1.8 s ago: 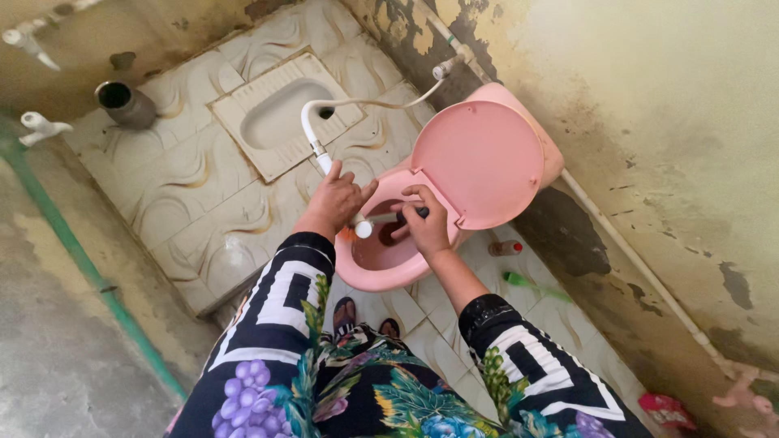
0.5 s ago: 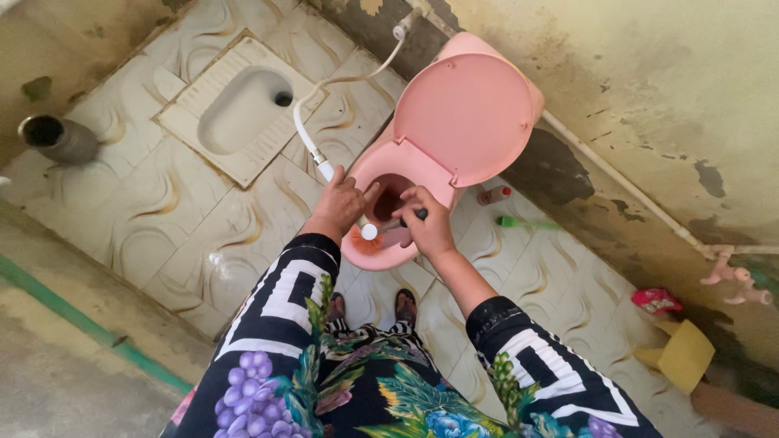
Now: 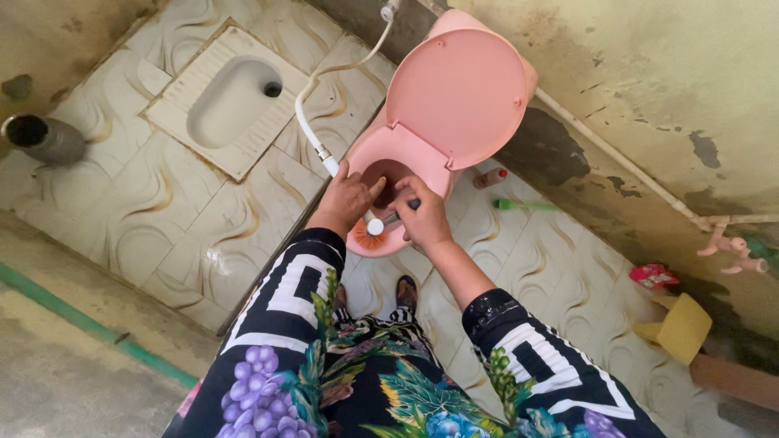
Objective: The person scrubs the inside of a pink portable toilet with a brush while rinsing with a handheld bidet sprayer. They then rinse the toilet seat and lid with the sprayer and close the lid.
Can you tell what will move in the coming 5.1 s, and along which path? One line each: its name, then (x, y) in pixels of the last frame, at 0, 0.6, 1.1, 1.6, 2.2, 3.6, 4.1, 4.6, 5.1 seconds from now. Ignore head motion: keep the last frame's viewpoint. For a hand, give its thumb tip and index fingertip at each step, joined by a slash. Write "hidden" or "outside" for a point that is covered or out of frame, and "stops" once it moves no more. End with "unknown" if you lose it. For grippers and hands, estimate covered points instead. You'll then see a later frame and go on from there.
toilet brush with orange bristles: (391, 219) (427, 185) (436, 196) (456, 175) (456, 154) (455, 153) (450, 165) (466, 159) (470, 158)
white handheld bidet sprayer: (352, 196) (361, 189) (374, 180) (383, 156) (387, 150) (383, 148) stops
left hand: (362, 196)/(381, 179) (370, 187)/(390, 168) (383, 185)/(407, 150) (387, 153)/(409, 117) (394, 150)/(413, 111) (393, 155)/(412, 116) (388, 146)/(408, 110) (385, 151)/(403, 117) (393, 159)/(407, 113)
right hand: (400, 202)/(396, 187) (427, 179)/(438, 132) (437, 178)/(445, 137) (475, 164)/(480, 131) (463, 159)/(465, 124) (468, 160)/(471, 135) (472, 165)/(473, 140) (495, 156)/(496, 134) (499, 154)/(501, 130)

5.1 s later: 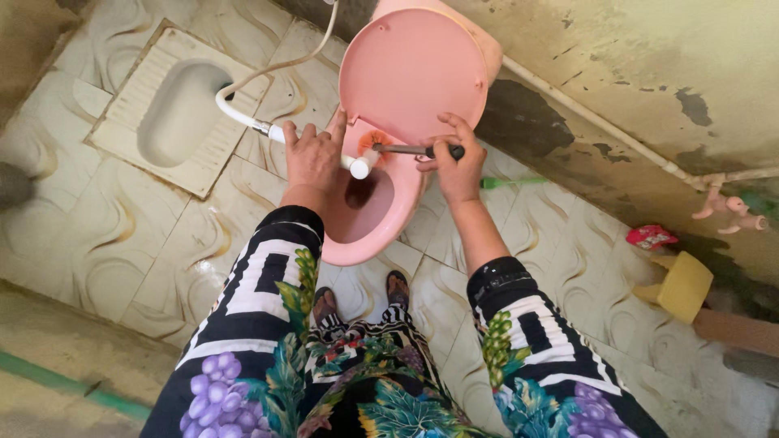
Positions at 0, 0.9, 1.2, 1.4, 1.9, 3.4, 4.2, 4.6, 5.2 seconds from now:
toilet brush with orange bristles: (411, 150) (402, 145) (415, 147) (392, 139) (376, 135) (414, 193) (394, 179) (366, 187) (338, 194)
white handheld bidet sprayer: (318, 151) (318, 147) (308, 146) (315, 151) (317, 154) (348, 180) (319, 179) (300, 186) (275, 188)
left hand: (334, 161)/(340, 110) (338, 163)/(339, 106) (318, 147)/(330, 102) (327, 153)/(336, 109) (334, 154)/(341, 113) (359, 190)/(383, 150) (326, 179)/(350, 148) (308, 185)/(329, 158) (284, 189)/(304, 161)
right hand: (441, 142)/(440, 116) (424, 149)/(422, 123) (435, 146)/(432, 122) (414, 146)/(411, 125) (398, 145)/(392, 124) (424, 170)/(420, 148) (395, 167)/(392, 153) (361, 178)/(359, 170) (340, 182)/(334, 175)

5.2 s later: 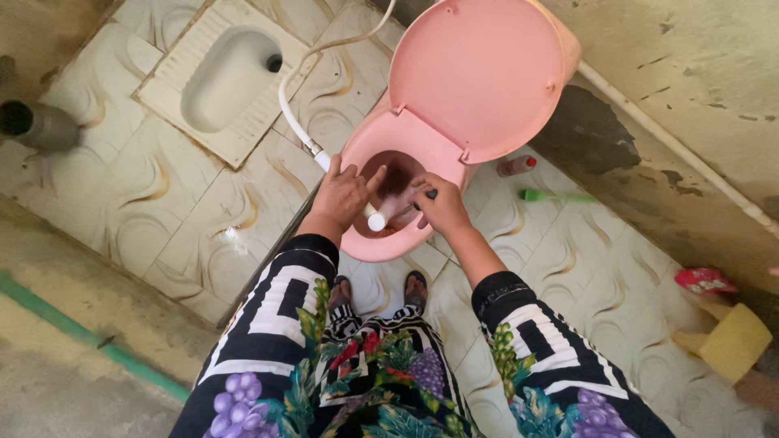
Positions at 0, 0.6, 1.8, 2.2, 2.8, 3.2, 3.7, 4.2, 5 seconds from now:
toilet brush with orange bristles: (413, 206) (404, 190) (399, 196) (385, 199) (409, 186) (409, 170) (404, 159) (398, 166) (399, 186)
white handheld bidet sprayer: (349, 190) (334, 196) (330, 197) (326, 192) (329, 194) (331, 191) (330, 193) stops
left hand: (358, 192)/(382, 165) (346, 206)/(365, 175) (337, 199)/(361, 174) (332, 193)/(354, 167) (336, 191)/(358, 165) (339, 190)/(359, 164) (336, 192)/(358, 165) (336, 192)/(359, 164) (337, 197)/(356, 171)
right hand: (417, 194)/(411, 185) (395, 181)/(398, 171) (397, 186)/(396, 159) (395, 190)/(400, 145) (413, 172)/(418, 138) (408, 164)/(406, 130) (427, 157)/(438, 131) (411, 167)/(412, 142) (404, 167)/(397, 154)

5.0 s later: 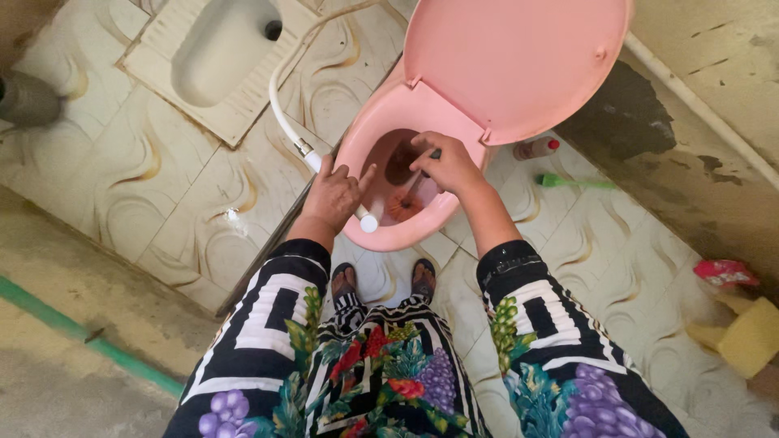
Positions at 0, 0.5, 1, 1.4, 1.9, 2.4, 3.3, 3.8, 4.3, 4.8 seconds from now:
toilet brush with orange bristles: (416, 180) (423, 178) (423, 173) (414, 177) (423, 174) (440, 167) (446, 168) (404, 139) (414, 119) (408, 132)
white handheld bidet sprayer: (341, 191) (340, 192) (346, 194) (345, 196) (346, 190) (352, 166) (334, 143) (313, 153) (332, 140) (341, 139)
left hand: (351, 190)/(372, 163) (348, 191)/(369, 166) (354, 195)/(377, 169) (354, 195)/(377, 169) (352, 190)/(377, 161) (360, 162)/(384, 124) (342, 142)/(366, 104) (321, 149)/(343, 108) (346, 150)/(355, 101) (357, 146)/(367, 92)
right hand: (423, 160)/(416, 145) (435, 152)/(431, 136) (419, 158)/(417, 139) (412, 167)/(410, 147) (421, 169)/(421, 127) (457, 145)/(462, 91) (465, 148)/(455, 112) (435, 105)/(428, 59) (445, 83)/(429, 54) (431, 92)/(410, 50)

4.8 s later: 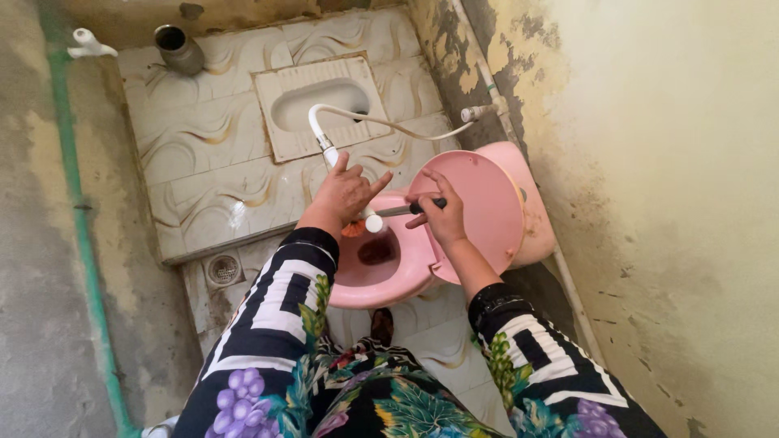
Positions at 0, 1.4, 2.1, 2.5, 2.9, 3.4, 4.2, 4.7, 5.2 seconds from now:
toilet brush with orange bristles: (394, 212) (330, 218) (314, 228) (356, 223) (388, 196) (412, 196) (442, 192) (467, 108) (491, 99)
white handheld bidet sprayer: (352, 189) (287, 182) (285, 190) (308, 191) (345, 167) (355, 156) (368, 144) (374, 117) (379, 104)
left hand: (358, 199)/(387, 174) (294, 186)/(318, 182) (289, 195)/(307, 195) (317, 195)/(342, 188) (352, 167)/(381, 149) (363, 159)/(389, 135) (378, 149)/(402, 118) (391, 128)/(403, 89) (400, 120)/(407, 77)
right hand: (423, 198)/(425, 168) (370, 199)/(374, 181) (343, 208)/(347, 191) (366, 206)/(365, 184) (403, 185)/(402, 168) (426, 184)/(423, 171) (453, 167)/(451, 152) (505, 93)/(507, 73) (556, 70)/(558, 59)

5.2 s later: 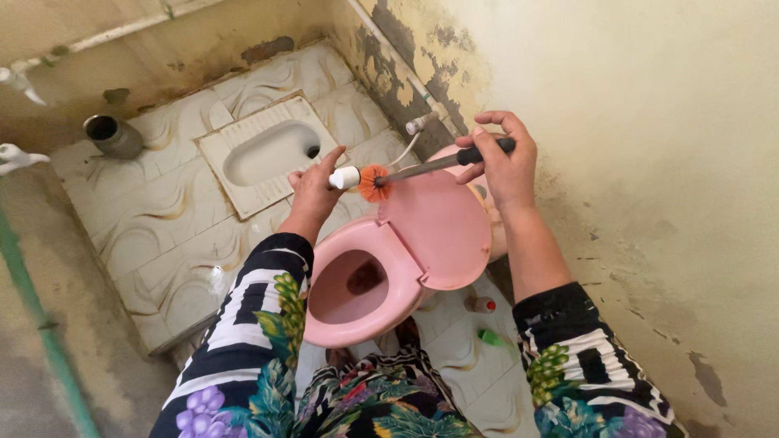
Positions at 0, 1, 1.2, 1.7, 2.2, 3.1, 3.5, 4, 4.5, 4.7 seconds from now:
toilet brush with orange bristles: (428, 167) (583, 111) (648, 113) (767, 182) outside (590, 283) (575, 259) (553, 253) (535, 258) (546, 250)
white handheld bidet sprayer: (323, 180) (387, 156) (389, 151) (457, 147) (515, 164) (541, 173) (581, 176) (594, 180) stops
left hand: (348, 189)/(342, 149) (409, 167)/(417, 127) (413, 165)/(416, 125) (467, 159)/(495, 120) (525, 176)/(561, 148) (543, 179)/(591, 149) (579, 176)/(629, 153) (593, 182)/(645, 162) (597, 174)/(645, 153) (599, 175)/(645, 153)
right hand: (480, 131)/(478, 118) (720, 57)/(707, 59) outside outside outside (600, 266)/(629, 248) (583, 250)/(613, 237) (550, 254)/(569, 239) (546, 250)/(549, 251) (559, 237)/(597, 225)

